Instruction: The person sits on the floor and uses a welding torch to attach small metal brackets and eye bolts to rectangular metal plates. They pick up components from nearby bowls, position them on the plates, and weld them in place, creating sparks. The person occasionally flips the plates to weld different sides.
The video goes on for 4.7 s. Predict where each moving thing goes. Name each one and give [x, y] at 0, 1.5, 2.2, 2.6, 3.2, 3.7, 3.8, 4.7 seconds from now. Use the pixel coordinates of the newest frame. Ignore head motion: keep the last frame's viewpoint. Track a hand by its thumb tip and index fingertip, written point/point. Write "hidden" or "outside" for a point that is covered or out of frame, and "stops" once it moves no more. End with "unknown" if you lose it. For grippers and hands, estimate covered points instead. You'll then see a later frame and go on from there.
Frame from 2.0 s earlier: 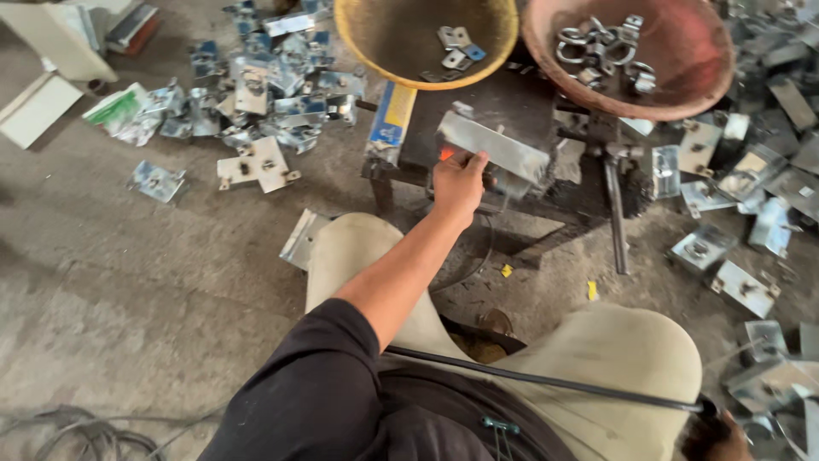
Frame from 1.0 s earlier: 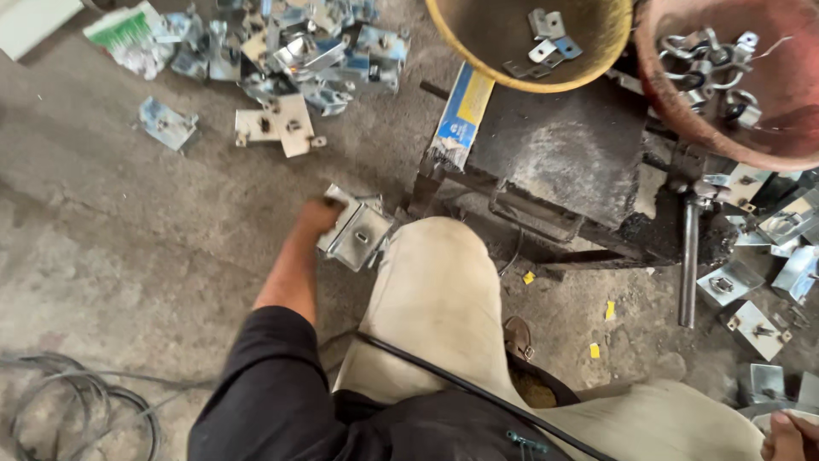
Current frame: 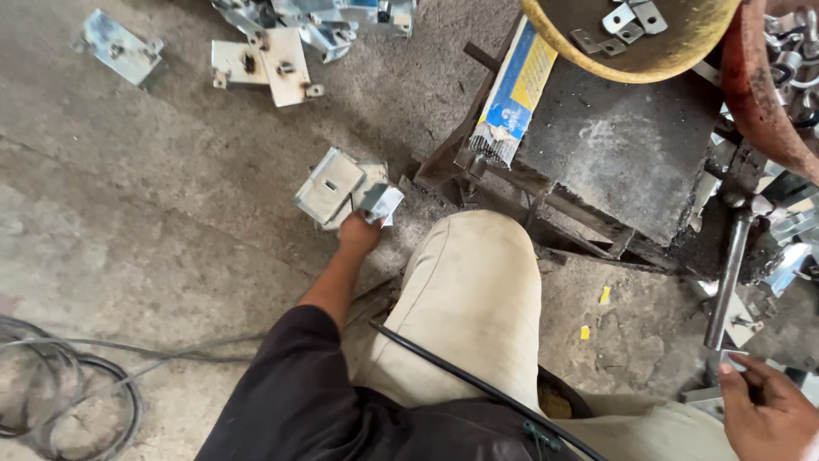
slotted rectangular metal plate: [380, 202] outside stops
metal ring with clamp bracket: hidden outside [766, 158] outside [714, 305] [692, 301] [703, 308] [664, 224]
left hand: [382, 219]/[367, 213] [784, 225]/[776, 209] [721, 173]/[706, 157] outside [736, 289]/[720, 281] [724, 259]/[697, 271] [728, 262]/[703, 276] [674, 199]/[659, 190]
right hand: [723, 366]/[731, 363] [648, 303]/[644, 298] [636, 297]/[627, 296] [732, 329]/[740, 296] [643, 317]/[625, 319] [638, 321]/[628, 321] [649, 325]/[637, 323] [708, 310]/[730, 298]

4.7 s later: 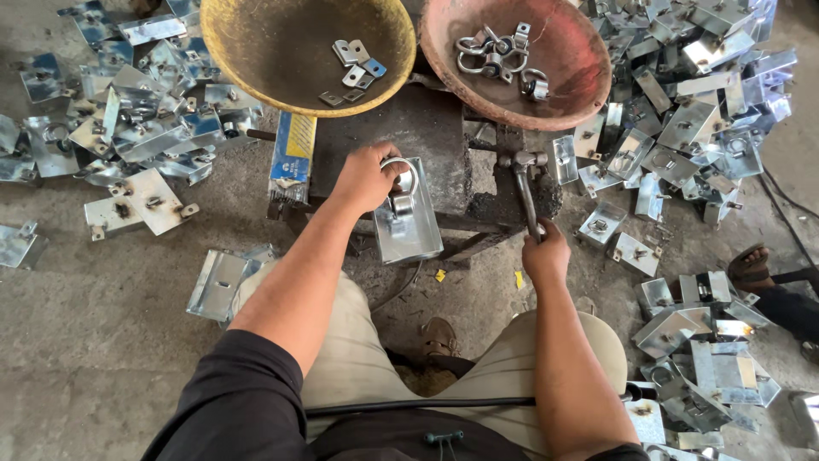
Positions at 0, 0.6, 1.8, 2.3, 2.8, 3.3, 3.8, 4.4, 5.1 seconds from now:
slotted rectangular metal plate: [408, 220] [408, 220] [408, 220] [420, 236] [458, 184] [425, 183] [423, 167] stops
metal ring with clamp bracket: [401, 187] [407, 190] [411, 193] [409, 211] hidden hidden hidden hidden hidden
metal-handled hammer: [526, 195] [634, 151] [467, 231] [509, 219] [529, 222] [519, 229] stops
black welding electrode holder: [641, 391] [641, 391] [641, 391] [641, 391] [641, 391] [627, 425] [615, 456] [683, 295] [501, 236]
left hand: [408, 167]/[398, 165] [414, 168]/[412, 164] [409, 173]/[400, 159] [393, 183]/[396, 168] [427, 214]/[427, 201] [416, 176]/[413, 156] [427, 166]/[427, 161] [411, 162]/[414, 157] [407, 161]/[410, 158]
right hand: [528, 236]/[540, 219] [611, 248]/[605, 233] [496, 293]/[490, 275] [526, 265]/[540, 252] [530, 268]/[541, 252] [629, 326]/[634, 311] [623, 426]/[595, 422] [739, 321]/[677, 283] [477, 242]/[505, 224]

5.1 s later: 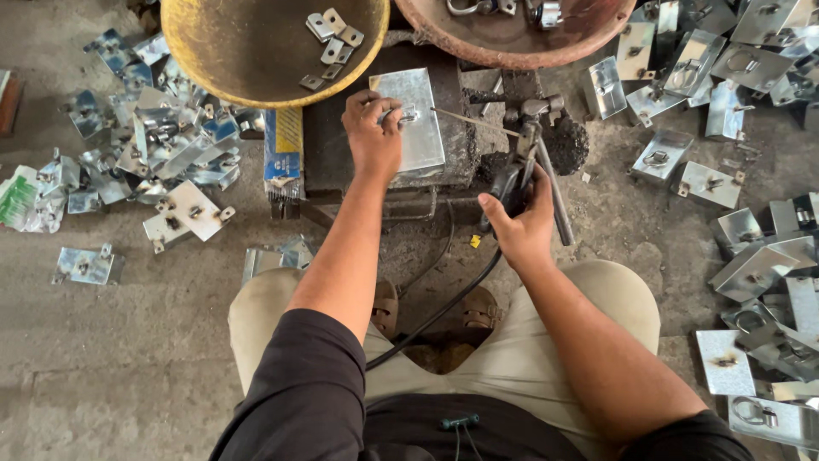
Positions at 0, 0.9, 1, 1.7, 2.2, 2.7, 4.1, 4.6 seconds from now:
slotted rectangular metal plate: [408, 119] [408, 119] [408, 119] [408, 119] [408, 119] [408, 119] [385, 126] [415, 151]
black welding electrode holder: [513, 183] [504, 182] [506, 182] [501, 174] [501, 174] [509, 171] [555, 227] [566, 232]
left hand: [398, 115]/[400, 111] [398, 113]/[403, 109] [397, 110]/[401, 103] [393, 115]/[390, 98] [389, 107]/[381, 95] [392, 112]/[388, 99] [400, 166]/[350, 158] [367, 207]/[436, 199]
right hand: [485, 197]/[519, 166] [474, 198]/[511, 164] [474, 199]/[509, 163] [467, 198]/[502, 161] [466, 200]/[504, 161] [474, 196]/[513, 160] [526, 193]/[549, 176] [543, 189]/[557, 175]

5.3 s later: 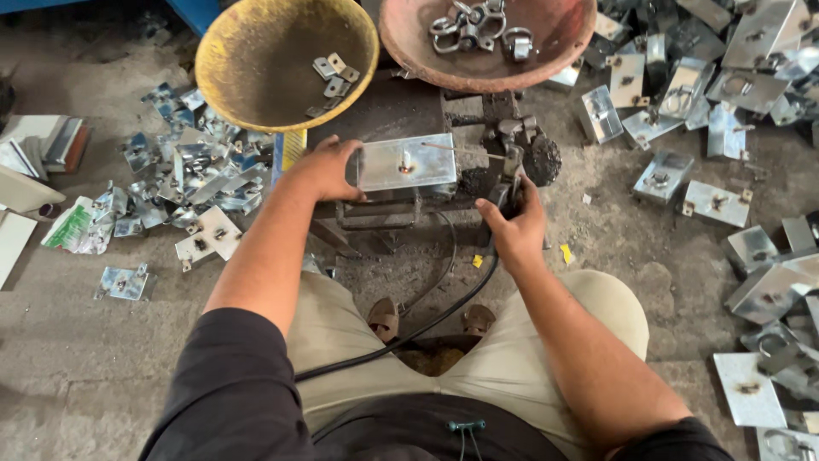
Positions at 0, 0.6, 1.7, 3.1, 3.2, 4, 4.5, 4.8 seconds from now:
slotted rectangular metal plate: [407, 163] [407, 143] stops
black welding electrode holder: [507, 192] [485, 186] [487, 186] [381, 220] [384, 215] stops
left hand: [360, 203]/[358, 141] [361, 191]/[361, 129] [361, 188]/[356, 127] [443, 308]/[436, 283] [436, 306]/[433, 284] [440, 294]/[440, 268] stops
right hand: [482, 204]/[513, 176] [462, 205]/[493, 169] [466, 201]/[490, 169] [389, 228]/[384, 205] [392, 226]/[387, 203] [401, 223]/[396, 200] stops

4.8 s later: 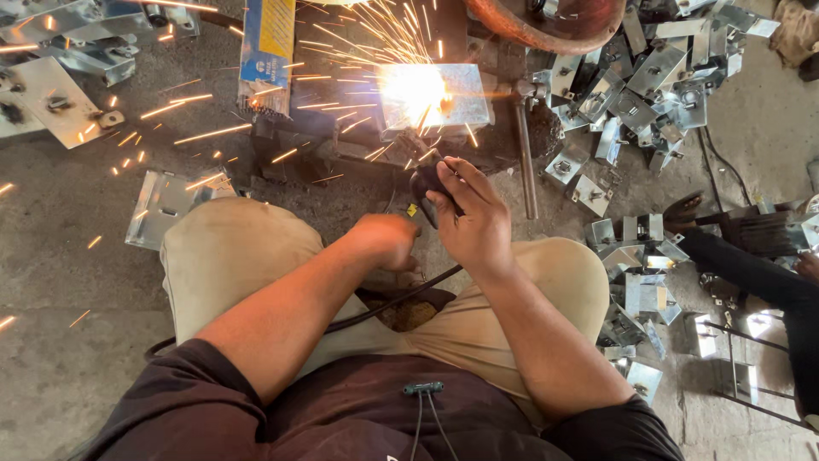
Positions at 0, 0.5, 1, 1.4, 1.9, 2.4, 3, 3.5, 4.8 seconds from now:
slotted rectangular metal plate: [434, 96] [434, 96] [434, 96] [434, 96] [438, 106] [445, 112] stops
black welding electrode holder: [429, 178] [433, 175] [431, 184] [487, 175] [564, 175] [543, 171] [545, 175] stops
left hand: [414, 270]/[412, 239] [400, 260]/[402, 244] [409, 270]/[404, 240] [416, 265]/[418, 218] [393, 160]/[391, 45] [386, 143]/[399, 60] outside outside [317, 9]/outside
right hand: [432, 191]/[440, 166] [435, 190]/[446, 164] [431, 195]/[439, 171] [482, 180]/[511, 155] [563, 153]/[579, 142] [518, 169]/[552, 153] [529, 175]/[552, 159] [532, 172]/[553, 157] [537, 173]/[551, 157]

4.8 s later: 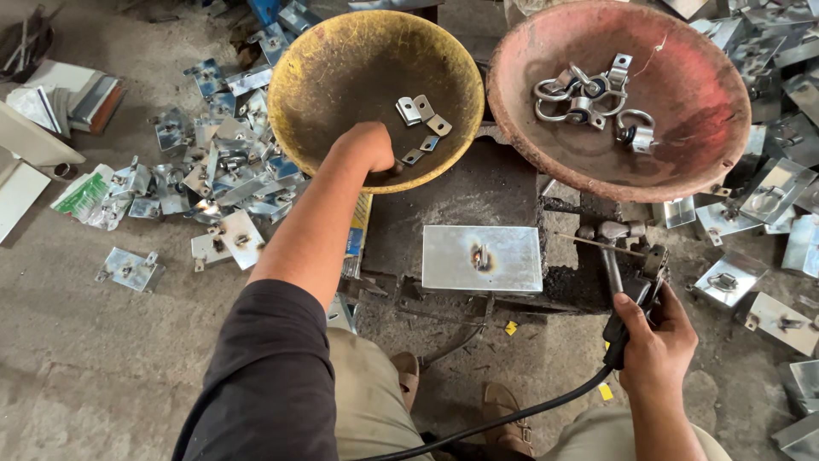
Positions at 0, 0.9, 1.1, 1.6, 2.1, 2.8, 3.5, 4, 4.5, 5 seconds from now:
black welding electrode holder: [637, 305] [624, 305] [614, 298] [573, 333] [518, 338] [515, 333] [518, 332] [514, 337] [511, 338] [496, 339]
small metal tab with hole: [393, 166] [410, 157] [412, 292] [426, 283] [425, 286] [434, 279] [433, 279] [432, 280] stops
left hand: [392, 166]/[378, 153] [390, 154]/[386, 159] [408, 260]/[409, 269] [425, 277]/[432, 284] [429, 277]/[431, 290] [430, 276]/[432, 288] [426, 279]/[430, 282] [431, 275]/[430, 288] [430, 273]/[438, 282] [450, 281]/[454, 289]
right hand: [622, 299]/[645, 277] [610, 293]/[641, 272] [597, 292]/[629, 269] [537, 346]/[593, 294] [484, 355]/[523, 315] [482, 350]/[514, 315] [489, 347]/[516, 317] [486, 353]/[510, 319] [480, 348]/[507, 317] [497, 358]/[517, 311]

